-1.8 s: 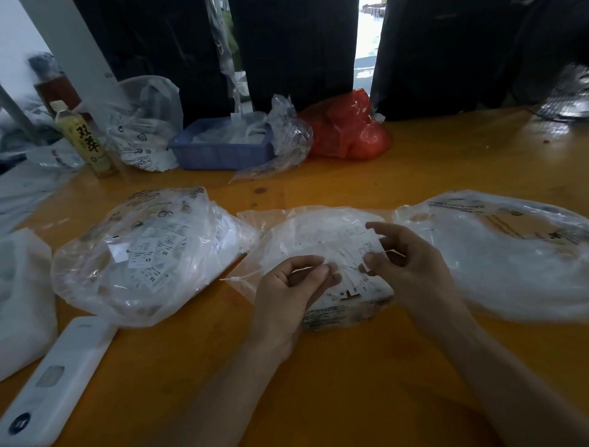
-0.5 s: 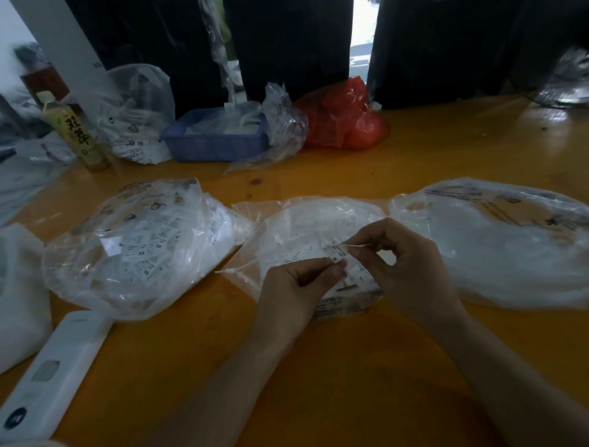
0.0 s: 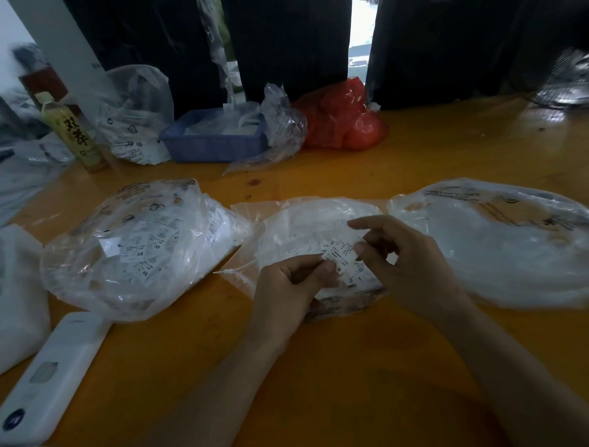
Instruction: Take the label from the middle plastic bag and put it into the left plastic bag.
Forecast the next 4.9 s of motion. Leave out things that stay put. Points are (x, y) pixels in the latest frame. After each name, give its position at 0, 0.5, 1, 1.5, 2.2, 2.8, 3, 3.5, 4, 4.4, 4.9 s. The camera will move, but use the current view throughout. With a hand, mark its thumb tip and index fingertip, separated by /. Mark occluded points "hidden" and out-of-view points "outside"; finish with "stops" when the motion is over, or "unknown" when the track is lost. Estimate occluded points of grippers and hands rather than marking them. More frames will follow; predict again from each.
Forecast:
white printed label: (341, 260) (325, 277) (309, 257) (122, 232) hidden hidden hidden hidden hidden hidden hidden
small clear plastic sleeve: (335, 269) (325, 279) (309, 258) (122, 232) hidden hidden hidden hidden hidden hidden hidden
small clear plastic sleeve: hidden hidden hidden hidden hidden hidden (452, 196) (330, 251) (327, 264) (331, 267) (318, 270)
left hand: (331, 261)/(330, 256) (326, 255)/(327, 248) (317, 254)/(311, 235) (148, 234)/(146, 228) (148, 219)/(153, 219) (309, 246)/(322, 252) (304, 243)/(318, 244) (322, 246)/(327, 236) (326, 249)/(325, 248) (331, 253)/(327, 250) (312, 248)/(309, 243)
right hand: (357, 245)/(350, 223) (342, 257)/(331, 250) (369, 231)/(365, 227) (459, 232)/(467, 223) (464, 232)/(456, 225) (479, 207)/(472, 207) (452, 196)/(456, 183) (339, 265)/(335, 242) (344, 249)/(353, 214) (336, 257)/(337, 262) (330, 268)/(331, 272)

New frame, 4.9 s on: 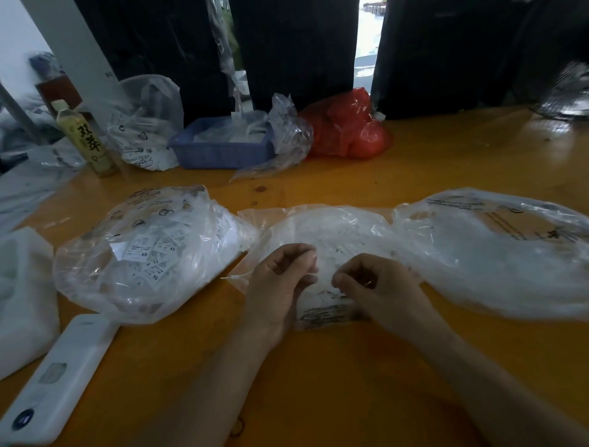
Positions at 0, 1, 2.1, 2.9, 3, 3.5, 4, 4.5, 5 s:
white printed label: hidden hidden (367, 230) (351, 263) (351, 263) (345, 274) (326, 288) (275, 229) hidden
small clear plastic sleeve: (323, 277) (325, 267) (343, 271) (345, 279) (344, 279) (342, 280) (326, 290) (275, 231) hidden
left hand: (318, 255)/(315, 250) (320, 258)/(316, 256) (328, 265)/(332, 256) (340, 279)/(342, 270) (340, 279)/(341, 268) (337, 273)/(338, 262) (331, 265)/(332, 255) (265, 233)/(262, 211) (159, 247)/(157, 243)
right hand: (335, 275)/(337, 280) (345, 268)/(353, 239) (377, 239)/(377, 223) (365, 248)/(355, 242) (365, 249)/(354, 243) (354, 263)/(347, 232) (340, 276)/(333, 266) (409, 222)/(407, 215) (474, 242)/(463, 243)

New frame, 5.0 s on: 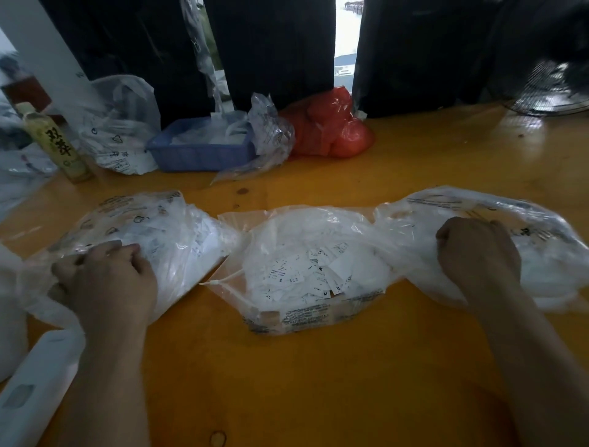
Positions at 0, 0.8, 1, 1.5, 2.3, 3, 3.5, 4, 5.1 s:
white printed label: hidden hidden hidden hidden hidden (353, 237) (334, 251) (327, 259) (329, 261)
small clear plastic sleeve: hidden (327, 259) (319, 266) (312, 273) (299, 270) (314, 270) (325, 279) stops
left hand: (134, 256)/(132, 252) (322, 263)/(315, 241) (313, 263)/(308, 252) (313, 256)/(308, 261) (305, 268)/(304, 256) (303, 264)/(309, 255) (323, 271)/(326, 267) (323, 281)/(328, 272) (325, 283)/(333, 277)
right hand: (454, 238)/(443, 239) (337, 259)/(337, 245) (330, 264)/(331, 248) (320, 270)/(324, 269) (330, 275)/(341, 257) (362, 234)/(359, 235) (343, 247)/(343, 247) (336, 255)/(333, 249) (338, 256)/(334, 250)

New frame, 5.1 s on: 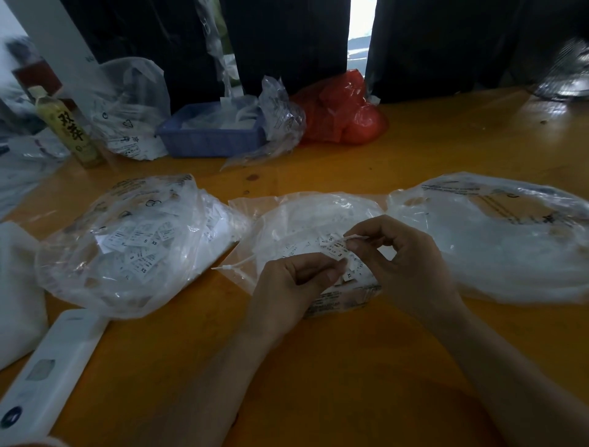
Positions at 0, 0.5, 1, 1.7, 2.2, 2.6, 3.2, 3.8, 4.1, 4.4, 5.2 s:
white printed label: (342, 246) (337, 259) (330, 275) (322, 253) (133, 204) (137, 225) (120, 226) stops
small clear plastic sleeve: (338, 265) (334, 266) (330, 277) (322, 255) (132, 207) (137, 226) hidden hidden hidden hidden hidden
small clear plastic sleeve: hidden hidden hidden hidden hidden hidden (437, 202) (337, 251) (333, 261) (330, 262) (315, 257)
left hand: (337, 269)/(345, 263) (327, 256)/(327, 243) (329, 260)/(331, 242) (328, 255)/(324, 237) (133, 213)/(106, 196) (162, 228)/(154, 219) (257, 216)/(272, 211) (321, 244)/(327, 244) (323, 247)/(323, 247) (333, 259)/(328, 246) (309, 244)/(317, 243)
right hand: (351, 242)/(347, 235) (347, 248)/(345, 240) (338, 254)/(343, 254) (359, 231)/(363, 227) (457, 218)/(454, 211) (467, 233)/(462, 237) (451, 188)/(448, 184) (347, 245)/(346, 229) (344, 250)/(343, 260) (337, 261)/(335, 255) (329, 261)/(345, 227)

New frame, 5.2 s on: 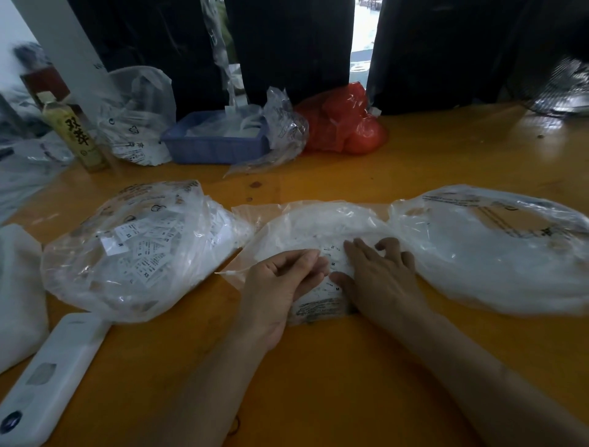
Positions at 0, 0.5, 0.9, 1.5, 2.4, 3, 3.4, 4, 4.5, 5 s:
white printed label: hidden (335, 271) (339, 276) (333, 277) (356, 238) (341, 257) (334, 271) (267, 225) hidden hidden
small clear plastic sleeve: (318, 265) (311, 260) (311, 260) (315, 265) (331, 266) (328, 267) (331, 276) (267, 227) hidden hidden
left hand: (313, 252)/(321, 251) (302, 248)/(308, 249) (303, 252)/(307, 247) (309, 255)/(313, 253) (323, 263)/(330, 252) (325, 262)/(326, 251) (329, 263)/(330, 251) (259, 232)/(259, 204) (156, 246)/(159, 238) (155, 238)/(159, 224)
right hand: (332, 269)/(347, 235) (349, 265)/(347, 260) (352, 268)/(347, 262) (345, 275)/(338, 267) (372, 243)/(371, 231) (360, 256)/(351, 247) (345, 260)/(344, 255) (398, 221)/(400, 216) (454, 240)/(448, 246) (460, 228)/(452, 236)

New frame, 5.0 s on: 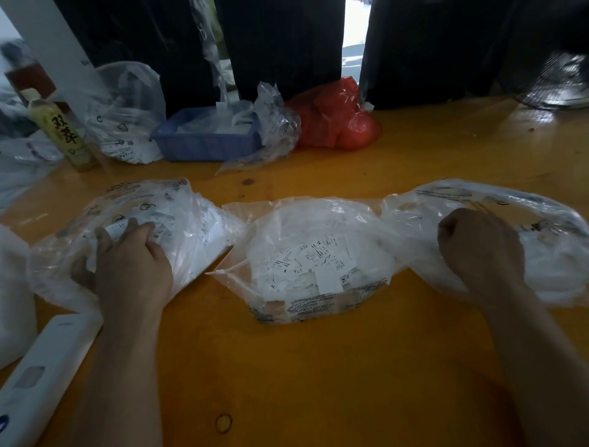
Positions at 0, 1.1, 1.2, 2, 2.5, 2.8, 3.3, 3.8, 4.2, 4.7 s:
white printed label: hidden hidden hidden hidden hidden hidden hidden (338, 265) (334, 262) (348, 247)
small clear plastic sleeve: hidden (334, 262) (331, 263) (324, 262) (305, 254) (302, 263) (309, 259) (315, 265) (320, 270) (323, 266)
left hand: (144, 237)/(148, 223) (317, 258)/(322, 252) (318, 256)/(322, 254) (312, 243)/(321, 243) (297, 242)/(299, 245) (301, 247)/(296, 254) (305, 255)/(308, 249) (307, 260)/(313, 253) (323, 265)/(327, 257) (318, 266)/(321, 253)
right hand: (451, 222)/(444, 230) (347, 242)/(343, 251) (343, 246)/(334, 249) (333, 251)/(336, 261) (327, 252)/(319, 245) (342, 293)/(315, 272) (328, 279)/(324, 258) (346, 245)/(346, 232) (336, 260)/(333, 252) (356, 237)/(368, 261)

